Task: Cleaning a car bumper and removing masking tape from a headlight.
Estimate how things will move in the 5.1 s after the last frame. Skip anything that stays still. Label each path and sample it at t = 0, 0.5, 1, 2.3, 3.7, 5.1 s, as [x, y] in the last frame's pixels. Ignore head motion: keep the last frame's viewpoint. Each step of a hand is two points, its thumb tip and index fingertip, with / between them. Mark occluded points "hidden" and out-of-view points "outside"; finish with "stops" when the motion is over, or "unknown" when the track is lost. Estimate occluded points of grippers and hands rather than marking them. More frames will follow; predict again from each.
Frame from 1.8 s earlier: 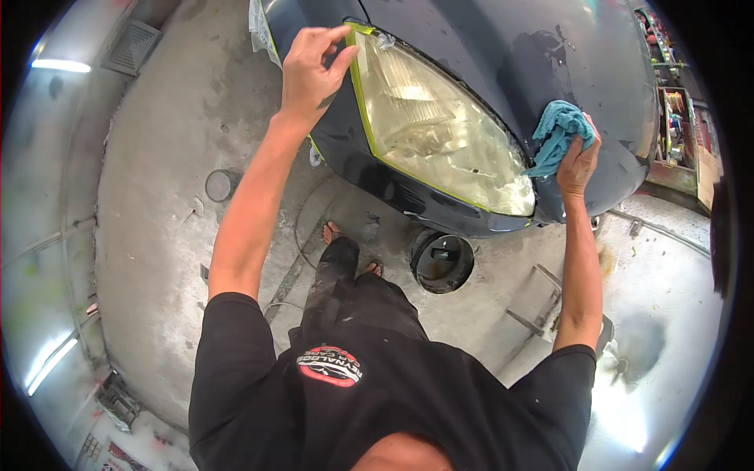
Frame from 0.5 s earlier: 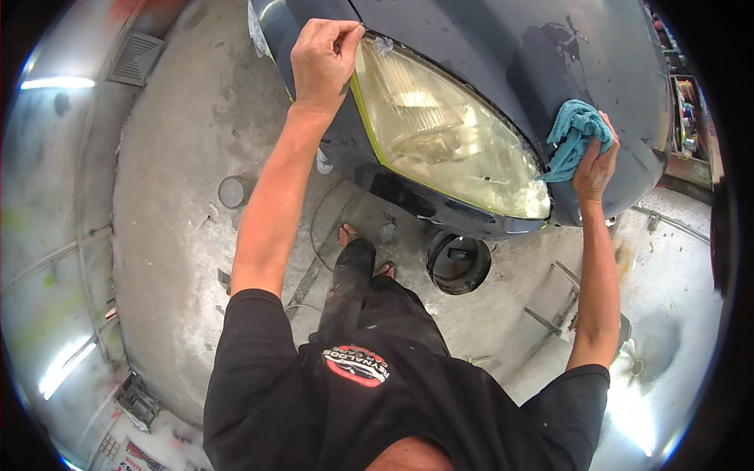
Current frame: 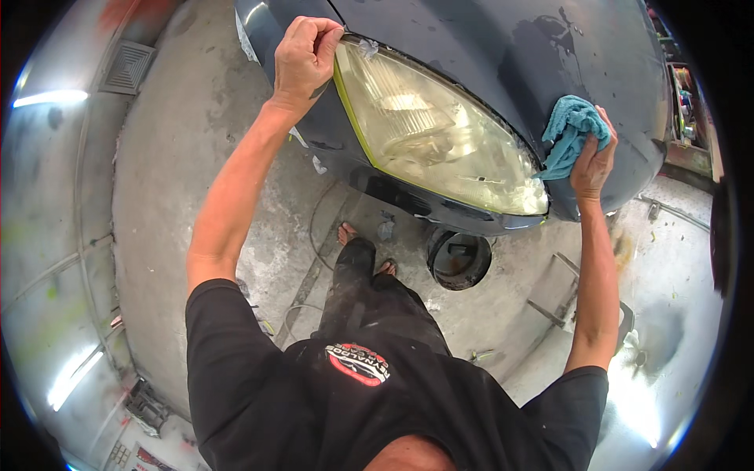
left hand: [340, 33]/[333, 31] [341, 27]/[332, 26] [340, 31]/[332, 35] [307, 50]/[306, 50] [340, 51]/[347, 40] [340, 62]/[328, 53]

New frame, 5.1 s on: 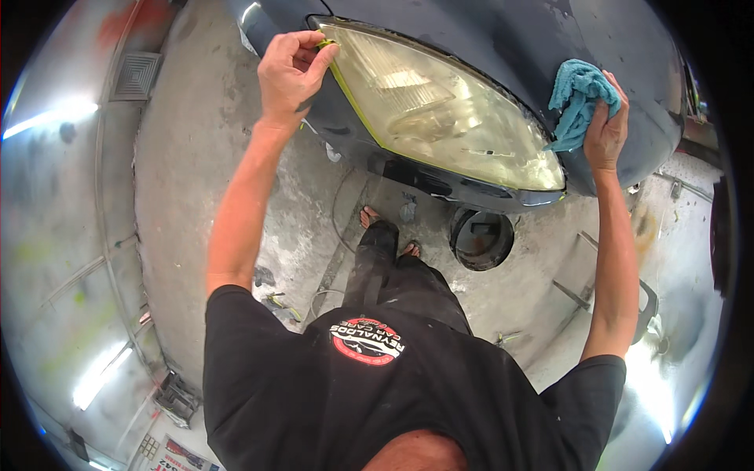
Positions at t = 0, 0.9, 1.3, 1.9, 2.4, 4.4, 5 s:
teal cleaning cloth: [578, 100] [587, 82] [588, 77] [586, 72] [566, 106] hidden [513, 246]
short yellow masking tape strip: [350, 97] [372, 188] [393, 253] [357, 184] hidden hidden hidden
long yellow masking tape strip: [448, 172] [448, 172] [448, 172] [452, 165] [463, 171] [550, 281] [519, 251]
left hand: [331, 47]/[319, 40] [367, 237]/[370, 233] [410, 287]/[410, 285] [387, 148]/[380, 141] [413, 176]/[410, 176] [512, 357]/[512, 356] [402, 279]/[404, 274]
right hand: [605, 97]/[604, 80] [601, 91]/[605, 81] [604, 86]/[609, 82] stops

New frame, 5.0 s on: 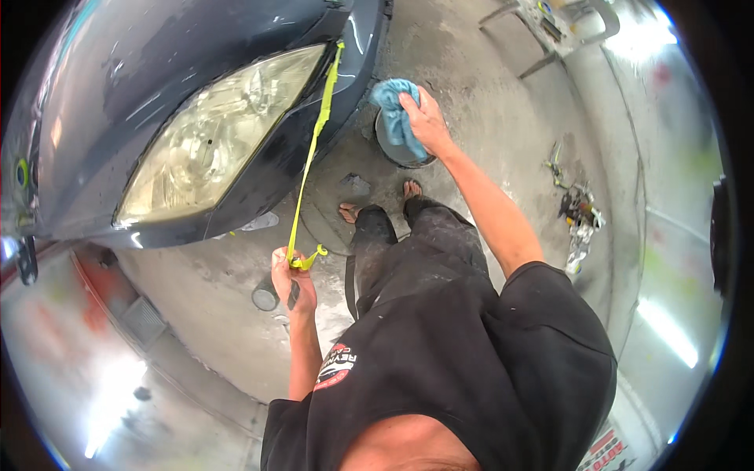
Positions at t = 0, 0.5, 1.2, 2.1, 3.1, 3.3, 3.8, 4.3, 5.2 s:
teal cleaning cloth: [398, 112] [409, 134] [409, 134] [409, 134] [409, 134] [409, 134] [409, 134] [409, 134] hidden
long yellow masking tape strip: [318, 132] [354, 119] [363, 123] [344, 131] [345, 131] [343, 131] [345, 117] [462, 10] outside
left hand: [282, 261]/[285, 255] [331, 272]/[329, 272] [374, 267]/[374, 268] [333, 275]/[338, 278] [340, 272]/[343, 274] [340, 272]/[344, 273] [314, 240]/[315, 244] [327, 252]/[325, 254] [406, 101]/[403, 107]
right hand: [399, 96]/[395, 92] [357, 68]/[355, 72] [328, 66]/[339, 53] [336, 56]/[332, 63] [335, 64]/[337, 59] [339, 60]/[339, 54] [348, 57]/[344, 58] [486, 0]/outside outside/[496, 2]

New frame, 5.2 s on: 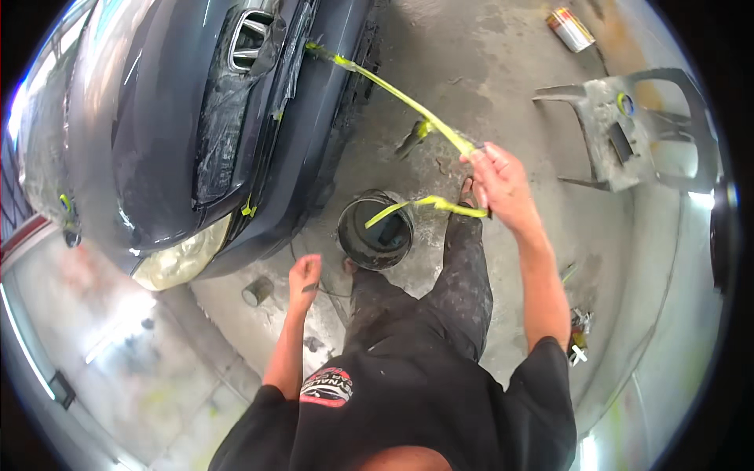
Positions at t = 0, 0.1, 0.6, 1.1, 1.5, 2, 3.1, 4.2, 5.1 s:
long yellow masking tape strip: [436, 124] [482, 96] [548, 52] [532, 16] [619, 8] [564, 47] [399, 230] [344, 199] [334, 112]
grey painted masking tape scrap: hidden hidden hidden hidden hidden hidden [306, 59] [294, 104] hidden
left hand: [311, 264]/[313, 263] [320, 227]/[322, 224] [325, 160]/[330, 156] outside outside [571, 53]/[565, 50] [375, 232]/[377, 232] [312, 197]/[313, 197] [322, 101]/[330, 101]
right hand: [467, 159]/[456, 169] [527, 128]/[516, 140] [654, 150]/[644, 166] [686, 149]/[682, 173] unknown

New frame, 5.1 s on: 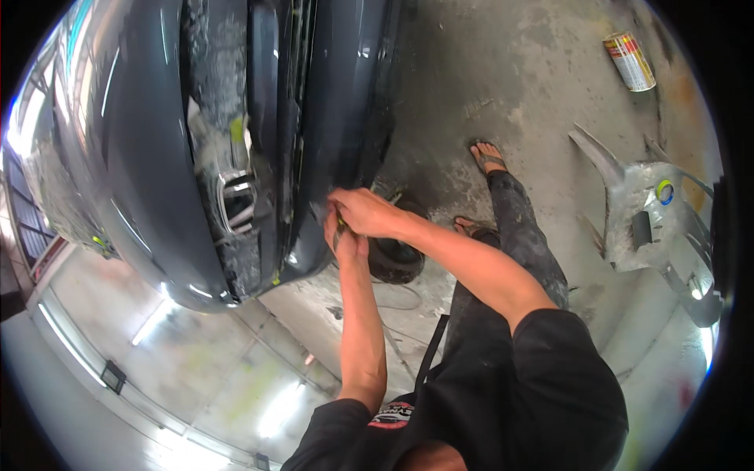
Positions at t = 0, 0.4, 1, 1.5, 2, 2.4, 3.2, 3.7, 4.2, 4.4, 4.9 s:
long yellow masking tape strip: [342, 224] [382, 215] [413, 259] [407, 261] [394, 245] [345, 199] [374, 260] [396, 300] [389, 314] [390, 319] [386, 330]
thin paint-stained yellow tape strip: hidden hidden hidden outside [306, 30] [332, 134] [320, 208] [303, 216] hidden hidden hidden
left hand: [330, 204]/[339, 194] [369, 230]/[369, 228] [399, 255]/[402, 262] [397, 252]/[399, 257] [380, 234]/[384, 236] [324, 181]/[330, 174] [351, 251]/[359, 256] [379, 291]/[384, 296] [372, 302]/[381, 303] [377, 306]/[388, 304] [371, 325]/[374, 321]
right hand: [341, 209]/[338, 203] [338, 35]/[335, 34] outside outside [322, 30]/[319, 39] [378, 154]/[374, 162] [314, 182]/[315, 163] [335, 240]/[318, 221] [403, 309]/[392, 299] [382, 310]/[382, 306] [276, 270]/[281, 270]

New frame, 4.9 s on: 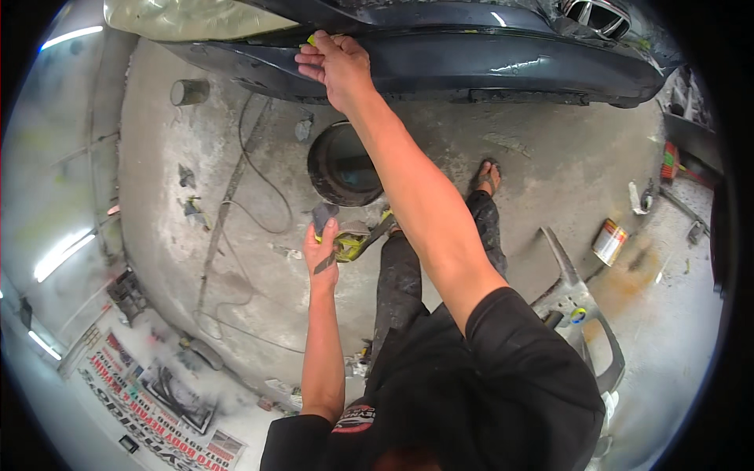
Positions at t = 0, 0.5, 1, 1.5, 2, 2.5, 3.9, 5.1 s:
long yellow masking tape strip: [345, 243] [344, 235] [420, 203] [442, 207] [393, 232] [370, 215] [345, 236] [324, 258]
short yellow masking tape strip: [312, 40] [427, 63] [537, 136] [498, 163] [430, 208] hidden hidden hidden
left hand: [331, 222]/[332, 218] [330, 217]/[330, 214] [418, 183]/[415, 176] [444, 191]/[445, 183] [393, 226]/[385, 208] [364, 219]/[363, 214] [324, 237]/[325, 236] [312, 263]/[315, 262]
right hand: [325, 35]/[317, 44] [435, 93]/[431, 96] [536, 184]/[536, 187] [489, 117]/[486, 129] [435, 70]/[427, 62] [463, 52]/[465, 44] [338, 72]/[337, 64] [327, 52]/[327, 46]

